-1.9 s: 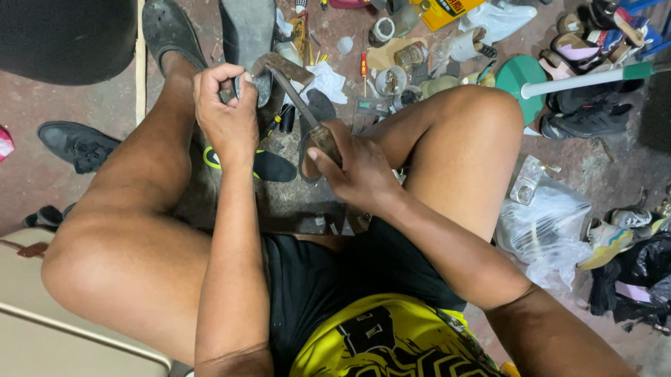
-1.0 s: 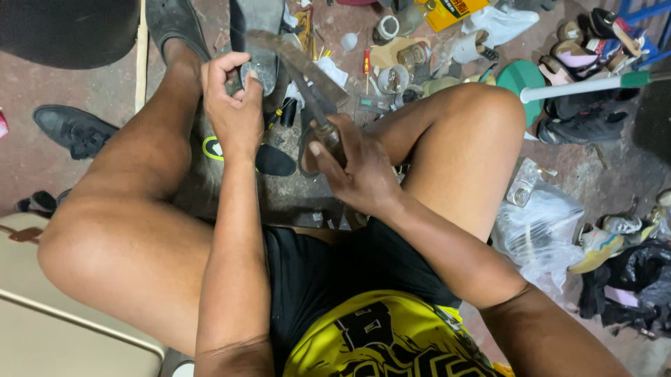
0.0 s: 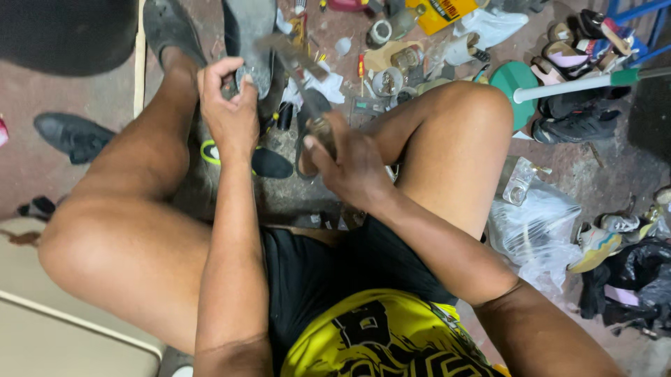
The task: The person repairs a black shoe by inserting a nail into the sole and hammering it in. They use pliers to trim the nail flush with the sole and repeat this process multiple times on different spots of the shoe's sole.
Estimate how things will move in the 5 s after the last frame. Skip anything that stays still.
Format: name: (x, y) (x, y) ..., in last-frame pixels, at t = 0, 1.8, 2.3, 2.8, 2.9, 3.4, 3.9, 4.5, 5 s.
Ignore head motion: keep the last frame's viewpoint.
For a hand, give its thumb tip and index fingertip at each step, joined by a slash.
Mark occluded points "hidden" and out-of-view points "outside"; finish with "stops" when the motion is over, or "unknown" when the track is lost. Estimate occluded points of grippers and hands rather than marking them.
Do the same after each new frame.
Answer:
metal cobbler's hammer with wooden handle: (302, 97) (400, 191) (366, 210) hidden hidden hidden hidden hidden hidden
black heeled shoe with worn grey sole: (248, 31) hidden hidden outside (374, 21) (397, 66) (420, 80) (431, 78) (432, 83)
red and black cutting pliers: hidden (439, 190) (439, 190) (439, 190) (436, 187) (470, 163) (586, 197) (593, 174) (574, 173)
right hand: (309, 142)/(317, 119) (400, 210)/(406, 204) (387, 234)/(386, 222) (406, 197)/(405, 208) (403, 189)/(401, 197) (435, 184)/(436, 180) (448, 249)/(382, 232) (409, 213)/(390, 222) (397, 218)/(379, 215)

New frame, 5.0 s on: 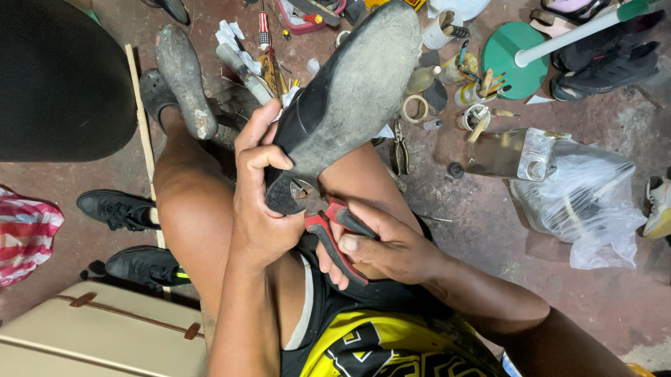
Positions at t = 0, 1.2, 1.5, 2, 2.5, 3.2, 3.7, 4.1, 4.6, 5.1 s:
black heeled shoe with worn grey sole: (346, 103) (344, 108) (343, 106) (329, 95) (273, 93) (90, 7) (168, 45) (158, 81) (170, 108) (173, 90)
red and black cutting pliers: (333, 224) (319, 229) (321, 228) (311, 214) (429, 171) (418, 193) (417, 197) (435, 193) (431, 184) (427, 191)
left hand: (324, 187)/(286, 163) (326, 197)/(282, 169) (330, 195)/(282, 164) (321, 183)/(274, 159) (282, 182)/(239, 157) outside (154, 26)/(140, 22) (181, 124)/(145, 103) (200, 150)/(160, 130) (217, 123)/(174, 111)
right hand: (345, 239)/(332, 238) (329, 250)/(306, 247) (323, 247)/(308, 254) (307, 221)/(308, 252) (422, 172)/(391, 183) (411, 189)/(401, 197) (409, 195)/(402, 203) (424, 184)/(418, 202) (421, 175)/(440, 169) (403, 221)/(402, 206)

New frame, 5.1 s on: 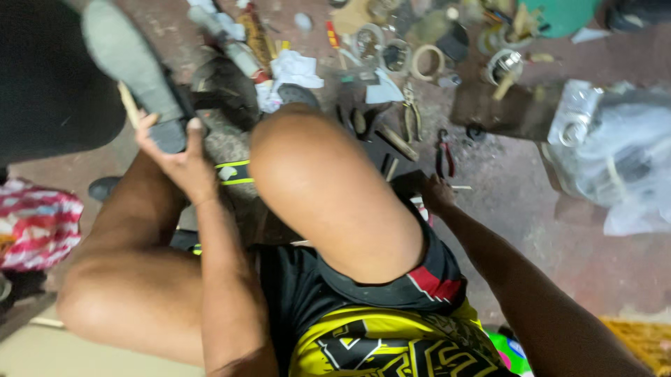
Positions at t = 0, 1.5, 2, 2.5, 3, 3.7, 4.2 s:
metal cobbler's hammer with wooden handle: hidden (248, 132) (249, 139) (246, 138) (263, 109) (321, 93) (313, 93)
black heeled shoe with worn grey sole: (136, 75) (170, 60) (169, 62) (163, 61) (166, 67) (168, 78) (167, 78)
left hand: (194, 107)/(143, 99) (222, 100)/(181, 101) (222, 101)/(183, 103) (216, 97)/(174, 98) (219, 103)/(178, 106) (194, 136)/(192, 127) (174, 125)/(190, 127)
right hand: (417, 188)/(417, 171) (264, 171)/(271, 147) (258, 176)/(265, 156) (261, 172)/(267, 150) (272, 171)/(282, 150) (319, 166)/(321, 160) (312, 167)/(316, 158)

